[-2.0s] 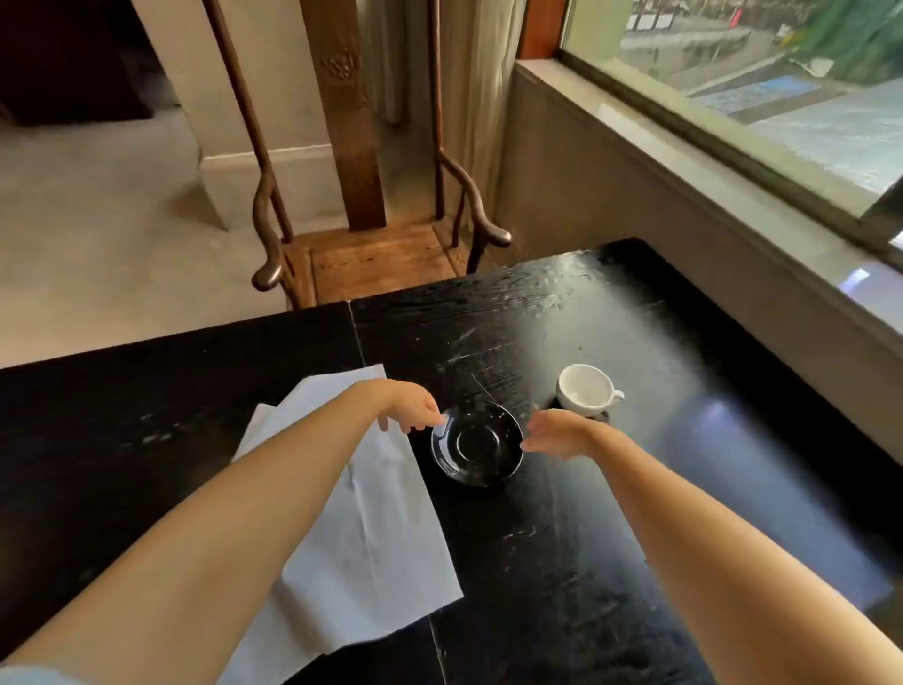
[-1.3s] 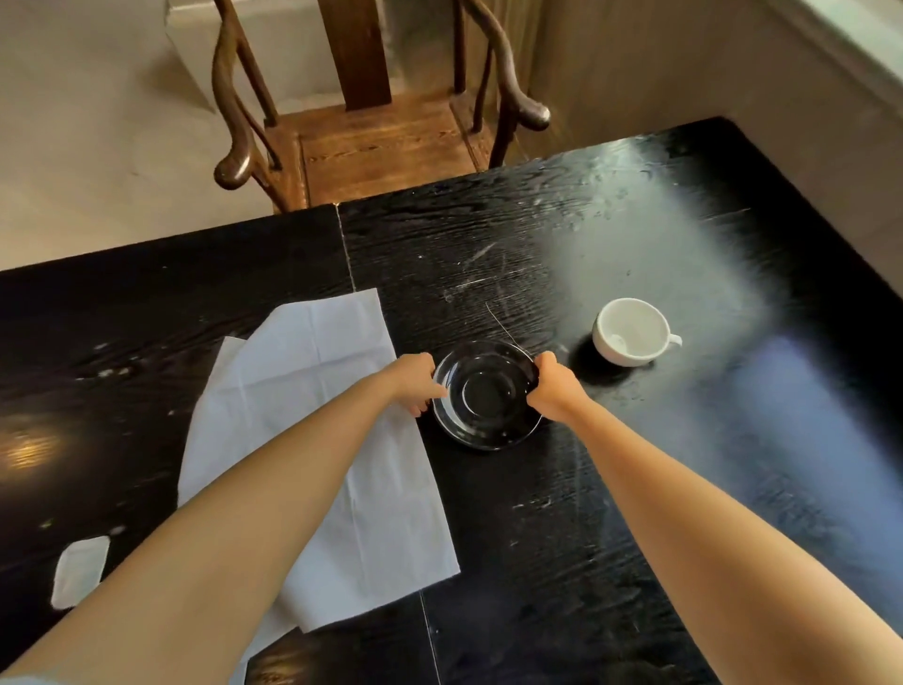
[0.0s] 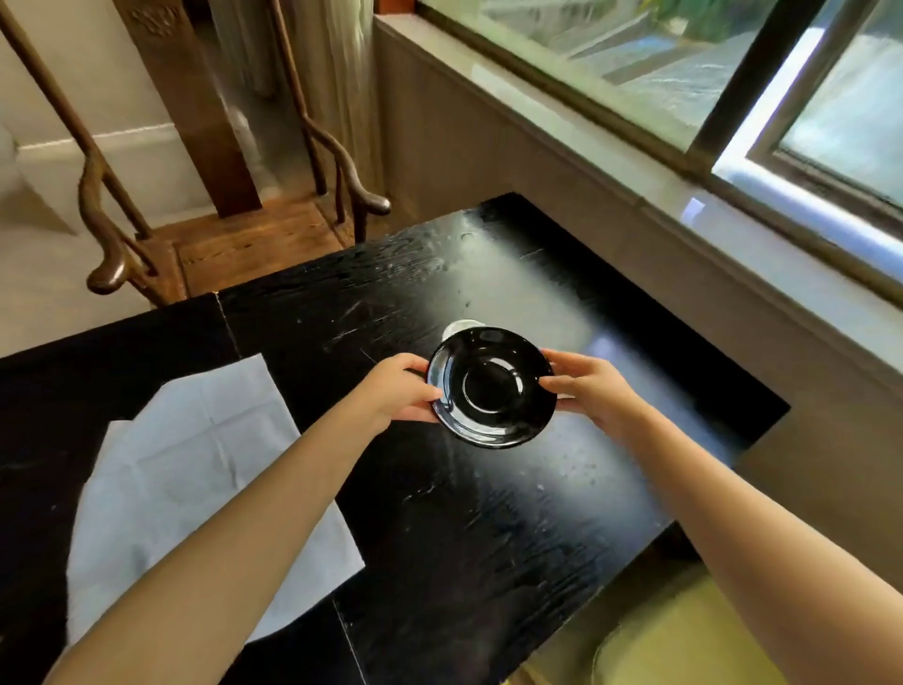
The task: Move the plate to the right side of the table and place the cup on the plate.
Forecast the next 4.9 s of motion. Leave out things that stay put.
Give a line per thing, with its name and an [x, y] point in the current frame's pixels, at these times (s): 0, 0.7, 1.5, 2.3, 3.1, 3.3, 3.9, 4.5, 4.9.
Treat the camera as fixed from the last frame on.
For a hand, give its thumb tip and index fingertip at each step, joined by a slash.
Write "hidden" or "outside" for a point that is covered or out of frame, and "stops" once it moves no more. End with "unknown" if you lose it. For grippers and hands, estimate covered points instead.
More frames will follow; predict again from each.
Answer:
black saucer plate: [491, 387] [626, 465] stops
white cup: [461, 328] [461, 328] [461, 328] [461, 328] [470, 346] [474, 348] [589, 392] [629, 448] [625, 450]
left hand: [440, 400]/[439, 376] [596, 485]/[594, 472] [604, 477]/[592, 463] [478, 408]/[467, 402] [463, 368]/[455, 332] [472, 370]/[460, 334] [604, 416]/[577, 379] [655, 475]/[626, 437] [655, 479]/[625, 441]
right hand: [543, 386]/[529, 357] [672, 454]/[655, 435] [665, 438]/[648, 422] [563, 379]/[552, 367] [501, 357]/[495, 355] [504, 353]/[501, 347] [620, 382]/[613, 378] [663, 428]/[655, 423] [664, 426]/[654, 420]

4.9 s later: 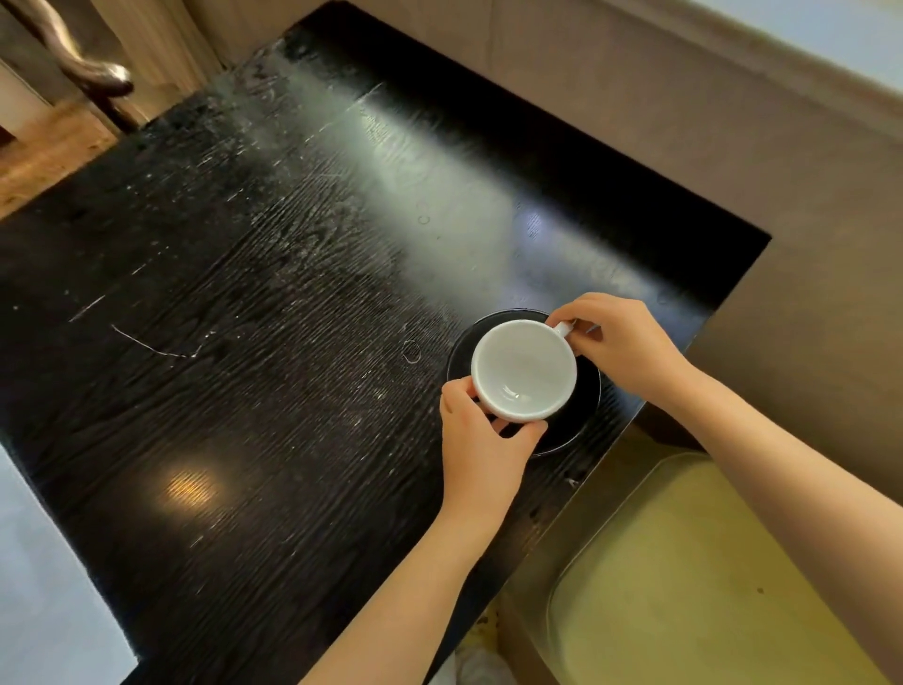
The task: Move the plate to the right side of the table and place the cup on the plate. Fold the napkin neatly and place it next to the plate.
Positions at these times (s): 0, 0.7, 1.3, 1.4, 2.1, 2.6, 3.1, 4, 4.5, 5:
white cloth napkin: [49, 586] [49, 586] [49, 586] [49, 586] [76, 547] [33, 520] [49, 435] outside [91, 341] [217, 431]
left hand: [547, 423]/[494, 376] [420, 417]/[394, 376] [55, 561]/[69, 513] outside outside outside outside unknown
right hand: [563, 328]/[548, 322] [597, 322]/[568, 306] [263, 409]/[246, 421] [174, 463]/[174, 452] outside outside outside unknown

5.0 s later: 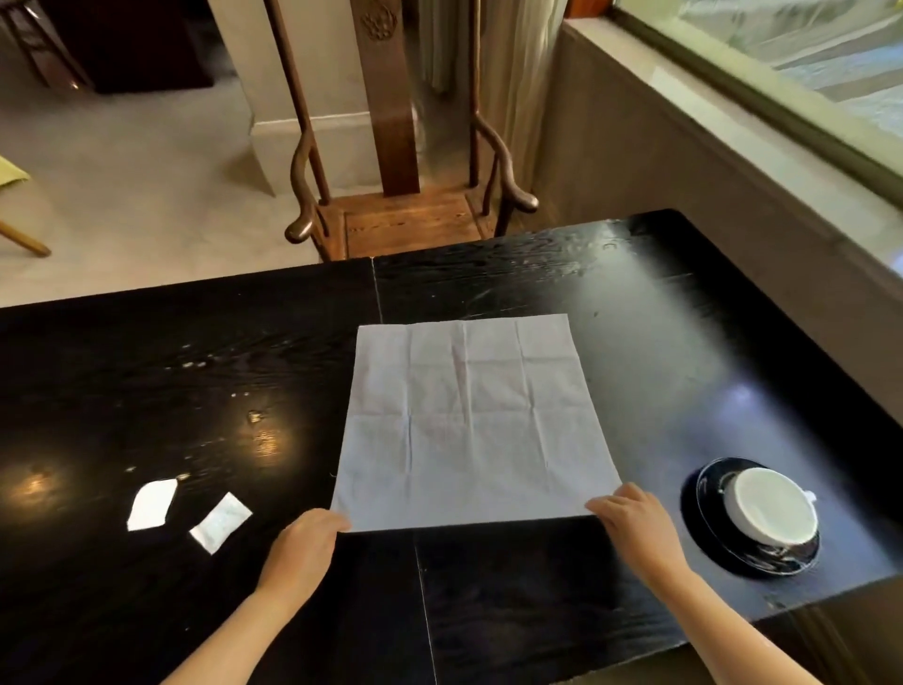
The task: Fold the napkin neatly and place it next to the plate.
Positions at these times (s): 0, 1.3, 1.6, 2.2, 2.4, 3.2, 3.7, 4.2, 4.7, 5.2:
white cloth napkin: [470, 421] [474, 370] [470, 370] [467, 376] [468, 375] [469, 372] stops
left hand: [331, 524]/[347, 521] [357, 335]/[364, 337] [362, 333]/[368, 346] [363, 330]/[366, 332] [364, 329]/[366, 334] [409, 347]/[393, 326] [475, 358]/[460, 335] [408, 374]/[389, 350] [406, 377]/[391, 351] [410, 390]/[396, 360]
right hand: [613, 545]/[598, 528] [583, 324]/[583, 334] [567, 316]/[571, 328] [561, 320]/[566, 324] [564, 319]/[569, 323] [490, 346]/[494, 324] [527, 341]/[536, 320] [528, 340]/[539, 320] [448, 385]/[452, 358] [514, 387]/[512, 359]

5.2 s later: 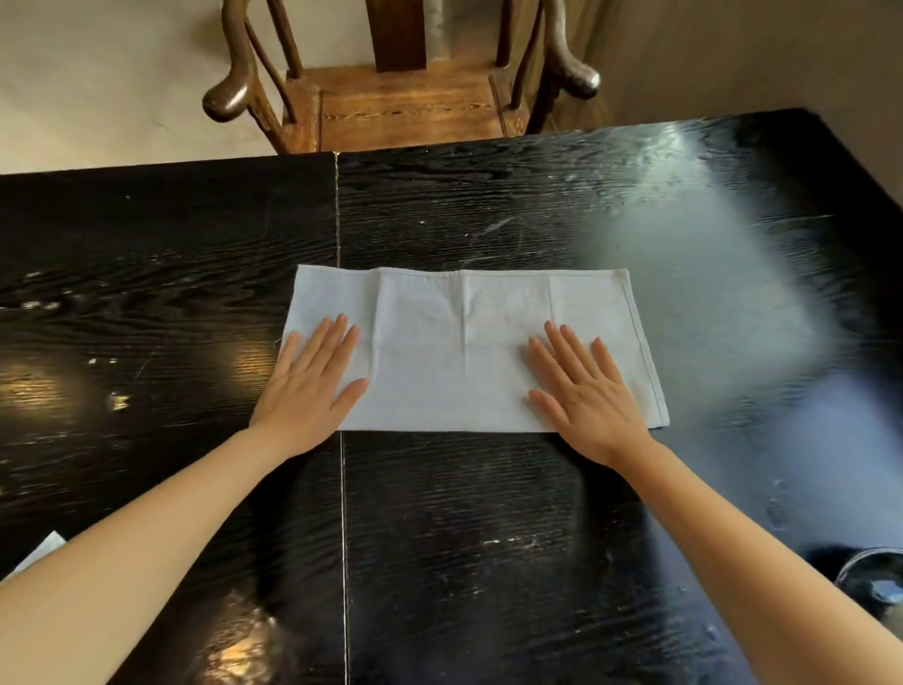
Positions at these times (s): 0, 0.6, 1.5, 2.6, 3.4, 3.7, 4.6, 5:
left hand: [364, 377]/[349, 323] [336, 444]/[342, 362] [281, 373]/[289, 371] [291, 321]/[286, 340] [361, 306]/[351, 271] [416, 345]/[403, 301] [382, 403]/[378, 327] [332, 383]/[372, 342]
right hand: [534, 388]/[535, 336] [633, 429]/[609, 391] [665, 373]/[665, 388] [632, 296]/[643, 317] [528, 287]/[529, 261] [433, 341]/[439, 303] [576, 390]/[577, 334] [648, 383]/[622, 355]

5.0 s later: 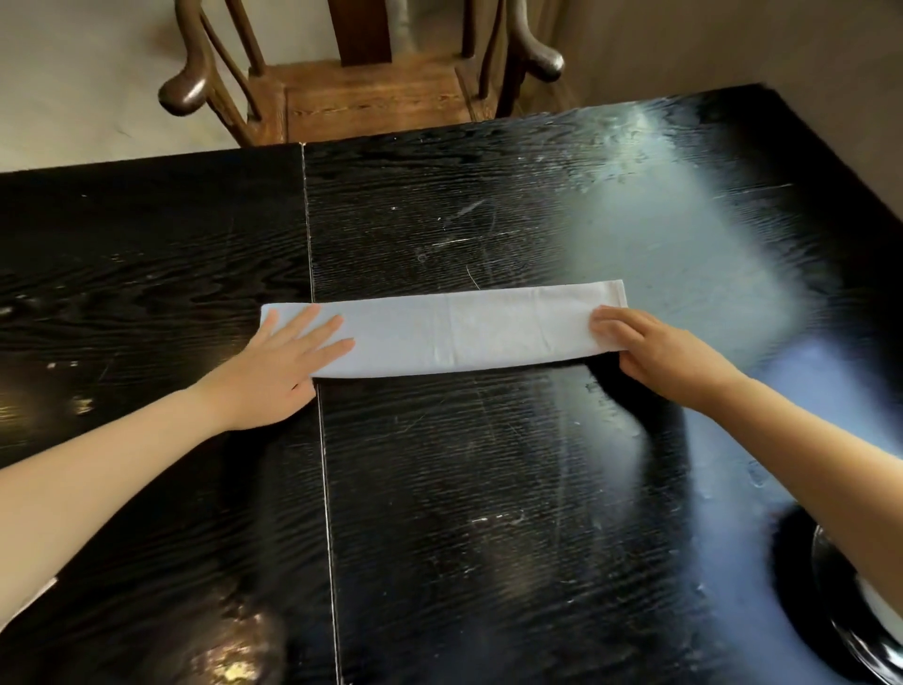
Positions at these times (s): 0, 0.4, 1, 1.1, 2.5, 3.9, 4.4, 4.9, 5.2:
white cloth napkin: [449, 332] [445, 322] [451, 381] [451, 381] [399, 386] [400, 382] [432, 377] [451, 378] [452, 405]
left hand: [309, 373]/[348, 329] [265, 315]/[273, 308] [269, 366]/[256, 324] [366, 370]/[364, 320] [460, 372]/[445, 326] [282, 376]/[230, 355] [365, 357]/[349, 317] [444, 392]/[440, 369] [424, 407]/[412, 362]
right hand: [628, 354]/[601, 328] [641, 303]/[629, 295] [621, 345]/[614, 337] [632, 345]/[613, 326] [520, 379]/[506, 325] [469, 396]/[464, 341] [470, 396]/[467, 343] [469, 395]/[473, 342] [466, 442]/[492, 397]

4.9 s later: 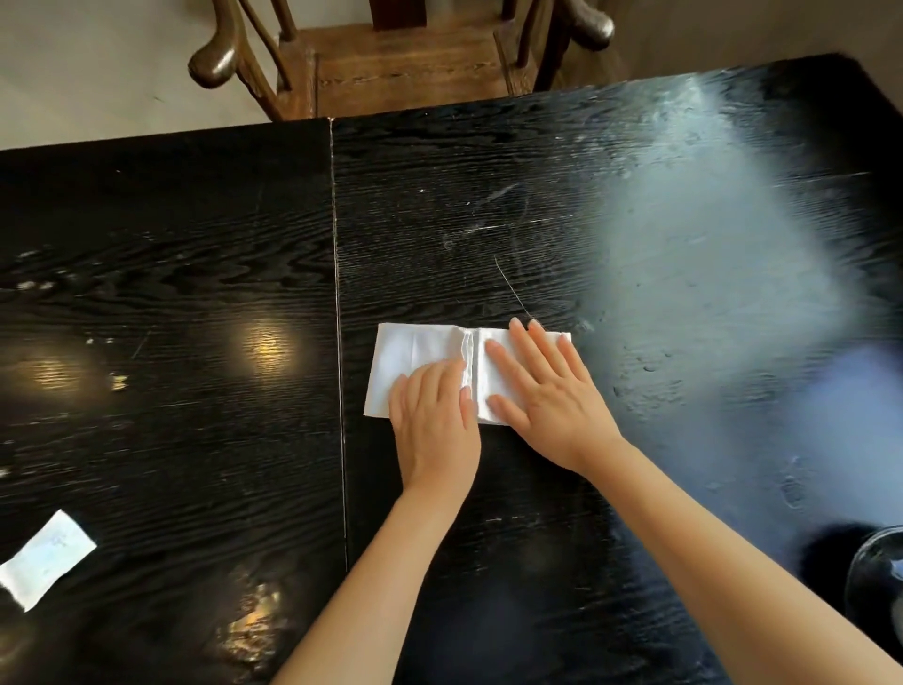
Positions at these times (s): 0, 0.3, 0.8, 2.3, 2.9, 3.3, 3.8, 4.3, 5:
white cloth napkin: [473, 373] [473, 400] [472, 418] [491, 403] [503, 399] [514, 432] [516, 437] [521, 441] [508, 446]
left hand: [465, 389]/[462, 363] [444, 404]/[434, 355] [465, 422]/[429, 391] [453, 352]/[444, 328] [447, 405]/[444, 398] [433, 429]/[445, 413] [444, 427]/[458, 417] [460, 449]/[485, 431] [506, 445]/[479, 385]
right hand: [491, 392]/[498, 337] [485, 440]/[514, 394] [475, 394]/[462, 347] [499, 364]/[495, 353] [507, 364]/[513, 357] [535, 374]/[522, 372] [566, 413]/[542, 413] [594, 448]/[557, 421] [505, 416]/[506, 366]

